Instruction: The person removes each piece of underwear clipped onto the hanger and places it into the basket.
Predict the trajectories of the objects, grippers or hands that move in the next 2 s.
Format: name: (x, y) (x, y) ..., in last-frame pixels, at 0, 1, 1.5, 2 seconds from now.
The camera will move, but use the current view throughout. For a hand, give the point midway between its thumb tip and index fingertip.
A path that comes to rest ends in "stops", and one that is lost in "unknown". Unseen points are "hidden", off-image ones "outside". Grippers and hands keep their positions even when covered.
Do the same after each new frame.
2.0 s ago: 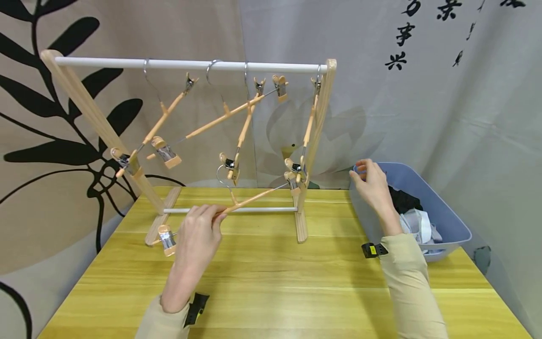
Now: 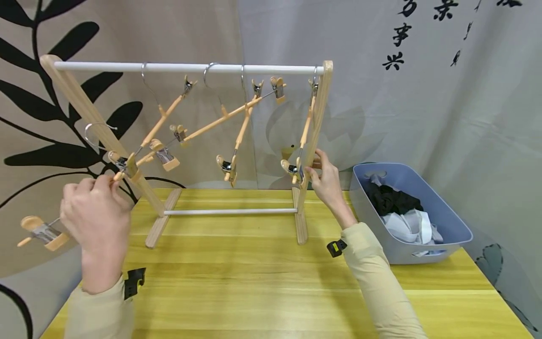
wooden clip hanger: (119, 175) (112, 117) (119, 114) (121, 120)
left hand: (105, 179) (88, 117) (96, 115) (97, 121)

